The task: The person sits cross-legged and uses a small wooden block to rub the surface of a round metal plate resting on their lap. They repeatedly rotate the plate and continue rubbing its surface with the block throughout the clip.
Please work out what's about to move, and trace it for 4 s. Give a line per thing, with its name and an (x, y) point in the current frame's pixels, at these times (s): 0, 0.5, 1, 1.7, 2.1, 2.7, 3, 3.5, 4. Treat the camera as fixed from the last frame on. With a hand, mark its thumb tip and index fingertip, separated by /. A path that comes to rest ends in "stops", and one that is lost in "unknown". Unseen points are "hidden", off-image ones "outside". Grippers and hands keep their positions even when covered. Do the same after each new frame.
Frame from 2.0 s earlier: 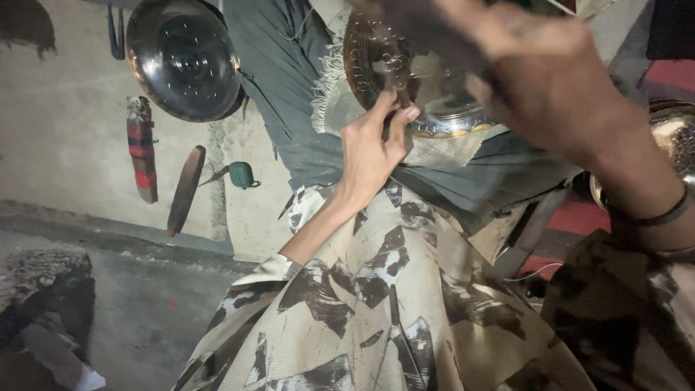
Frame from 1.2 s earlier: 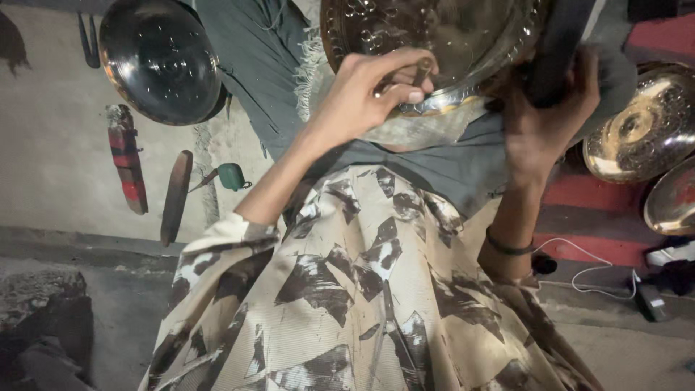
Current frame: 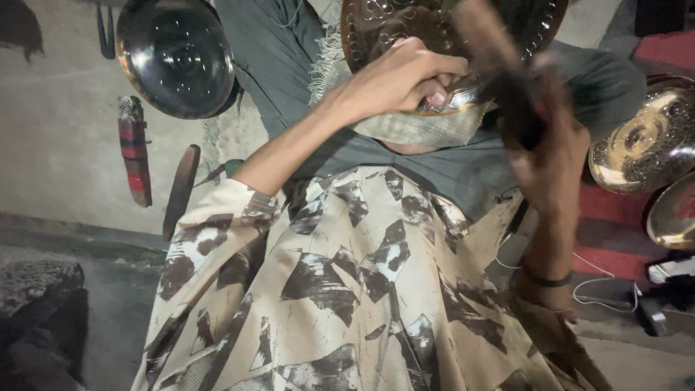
flat wooden block with dark grip: (500, 72) (505, 88) (491, 76) (564, 42) (459, 20) (569, 46) (486, 78) (488, 104) (562, 82)
small metal punch: (460, 83) (460, 83) (461, 92) (431, 67) (414, 68) (438, 74) (451, 86) stops
left hand: (438, 82)/(467, 68) (442, 89)/(462, 73) (435, 86)/(466, 77) (421, 81)/(432, 57) (413, 84)/(409, 57) (422, 87)/(439, 65) (434, 95)/(455, 80) (433, 89)/(455, 81) (434, 88)/(454, 73)
right hand: (508, 130)/(555, 73) (503, 142)/(537, 94) (501, 131)/(525, 74) (522, 87)/(521, 42) (515, 63)/(501, 24) (513, 88)/(573, 5) (486, 134)/(518, 84) (472, 162)/(511, 112) (522, 126)/(593, 77)

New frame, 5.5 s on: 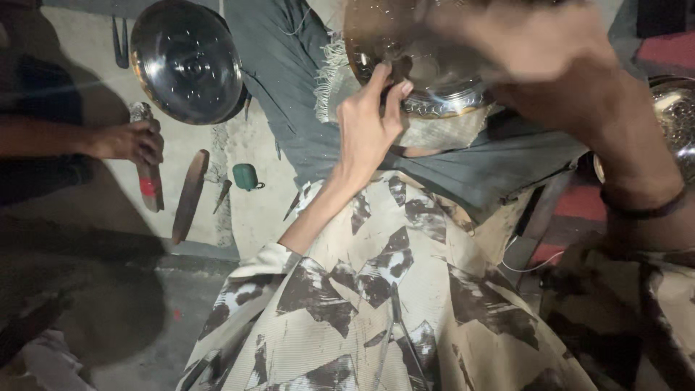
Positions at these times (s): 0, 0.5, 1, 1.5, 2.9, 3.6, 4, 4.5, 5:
round engraved metal plate: (445, 46) (455, 29) (452, 55) (446, 61) (449, 51) stops
flat wooden block with dark grip: (462, 27) (614, 41) (596, 60) (615, 67) (625, 95) (584, 47) (464, 19) (530, 32) (569, 74)
small metal punch: (397, 74) (347, 48) (445, 62) (458, 72) (476, 84) (455, 79) (428, 77) (434, 75) (461, 83)
left hand: (402, 88)/(395, 71) (367, 61)/(360, 47) (441, 90)/(455, 52) (450, 88)/(461, 58) (447, 88)/(478, 77) (444, 88)/(454, 69) (431, 92)/(428, 75) (433, 90)/(434, 67) (453, 95)/(462, 76)
right hand: (487, 60)/(438, 24) (546, 86)/(624, 53) (551, 61)/(639, 30) (562, 81)/(646, 41) (570, 114)/(687, 88) (540, 66)/(544, 29) (519, 61)/(504, 4) (524, 78)/(488, 21) (536, 134)/(546, 70)

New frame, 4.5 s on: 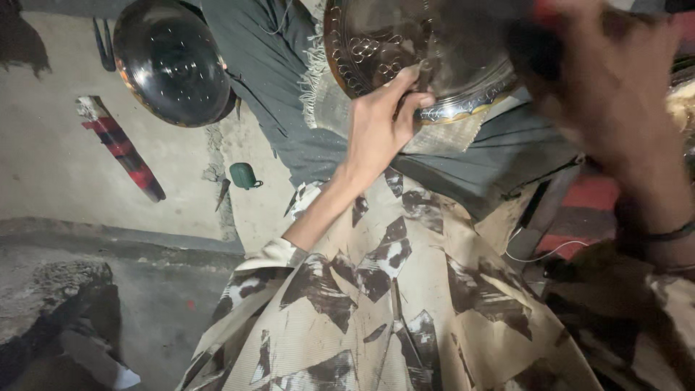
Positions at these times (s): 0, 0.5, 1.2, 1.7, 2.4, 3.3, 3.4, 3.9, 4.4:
flat wooden block with dark grip: (521, 38) (567, 77) (560, 89) (539, 98) (524, 31) (587, 82) (565, 91) (564, 93) (507, 99)
small metal punch: (421, 78) (450, 86) (461, 86) (457, 92) (409, 75) (440, 80) (444, 83) (449, 85) (459, 100)
left hand: (421, 94)/(421, 70) (442, 99)/(451, 79) (443, 96)/(465, 75) (426, 93)/(457, 81) (411, 95)/(410, 71) (436, 98)/(449, 68) (433, 99)/(450, 71) (431, 93)/(453, 78) (433, 106)/(461, 90)
right hand: (516, 84)/(474, 29) (531, 138)/(542, 73) (527, 131)/(600, 90) (518, 125)/(538, 55) (519, 91)/(491, 48) (525, 121)/(586, 80) (522, 127)/(597, 89) (532, 126)/(554, 88) (507, 151)/(558, 119)

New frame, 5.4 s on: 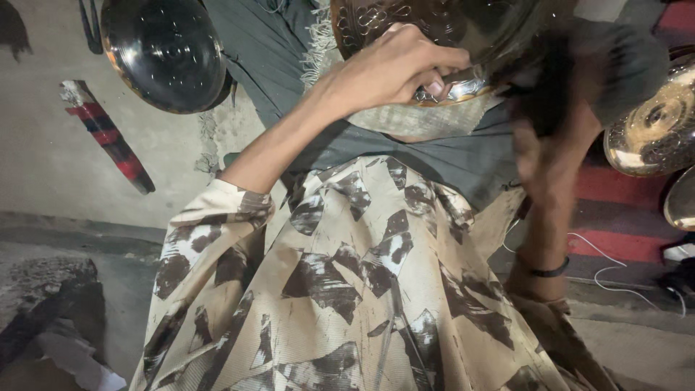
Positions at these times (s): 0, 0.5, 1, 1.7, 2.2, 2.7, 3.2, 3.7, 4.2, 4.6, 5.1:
round engraved metal plate: (447, 30) (450, 28) (452, 25) (447, 32) (448, 35) (452, 38) (451, 33) (442, 31) (441, 27) (459, 21) (449, 33)
flat wooden block with dark grip: (541, 81) (449, 25) (435, 23) (491, 72) (517, 80) (620, 105) (559, 62) (562, 30) (486, 6) (601, 47) (600, 54)
small metal punch: (460, 76) (428, 58) (411, 62) (453, 76) (457, 69) (459, 75) (451, 68) (412, 53) (391, 62) (380, 27) (450, 55)
left hand: (431, 76)/(454, 68) (421, 73)/(428, 44) (413, 68)/(412, 36) (436, 80)/(459, 63) (434, 81)/(458, 63) (428, 74)/(461, 63) (424, 79)/(451, 58) (410, 71)/(412, 41) (399, 76)/(389, 60) (386, 44)/(383, 10) (437, 75)/(452, 47)
right hand: (510, 108)/(546, 57) (516, 73)/(493, 6) (520, 62)/(490, 11) (494, 131)/(560, 84) (487, 136)/(543, 96) (546, 119)/(652, 103) (503, 102)/(536, 37) (532, 78)/(543, 14) (516, 87)/(482, 20) (523, 84)/(595, 51) (540, 74)/(610, 39)

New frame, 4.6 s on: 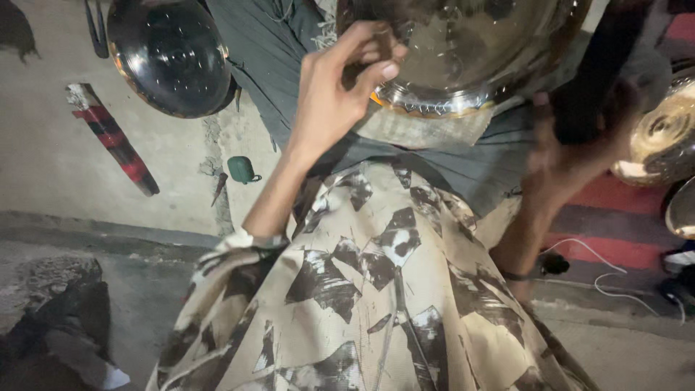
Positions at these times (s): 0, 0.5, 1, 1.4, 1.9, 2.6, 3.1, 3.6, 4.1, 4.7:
round engraved metal plate: (462, 41) (452, 51) (444, 49) (450, 48) (449, 48) (450, 48) (444, 50) (443, 53) (451, 44) (453, 41)
flat wooden block with dark grip: (599, 67) (599, 72) (548, 92) (572, 96) (488, 91) (533, 102) (515, 83) (443, 36) (503, 55) (527, 99)
small metal punch: (384, 46) (452, 71) (454, 74) (464, 86) (460, 99) (467, 96) (448, 79) (413, 67) (431, 65) (455, 77)
left hand: (390, 62)/(387, 29) (440, 90)/(454, 64) (439, 86)/(457, 65) (440, 90)/(468, 75) (437, 94)/(470, 80) (432, 87)/(468, 80) (432, 87)/(454, 70) (410, 79)/(412, 53) (425, 81)/(434, 52) (428, 81)/(456, 66)
right hand: (523, 100)/(594, 71) (540, 89)/(609, 57) (529, 110)/(604, 62) (518, 127)/(576, 80) (494, 143)/(546, 102) (497, 131)/(561, 98) (519, 130)/(528, 72) (520, 70)/(510, 19) (512, 95)/(518, 33) (507, 135)/(570, 85)

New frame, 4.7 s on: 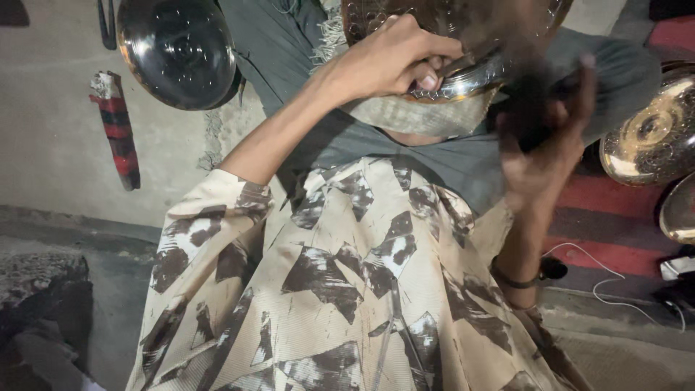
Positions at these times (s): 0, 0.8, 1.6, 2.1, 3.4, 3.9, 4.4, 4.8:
flat wooden block with dark grip: (527, 81) (531, 85) (565, 65) (598, 31) (549, 38) (485, 72) (544, 71) (510, 70)
small metal punch: (456, 65) (458, 71) (453, 73) (440, 54) (431, 45) (445, 65) (447, 67) (448, 73)
left hand: (429, 70)/(457, 54) (436, 75)/(455, 64) (423, 79)/(454, 62) (420, 60)/(432, 50) (419, 62)/(430, 39) (425, 69)/(449, 50) (427, 74)/(452, 57) (415, 74)/(453, 58)
right hand: (508, 121)/(569, 62) (484, 131)/(552, 92) (500, 97)/(545, 53) (533, 71)/(641, 20) (546, 82)/(605, 2) (487, 130)/(544, 74) (501, 136)/(568, 94) (484, 131)/(538, 89)

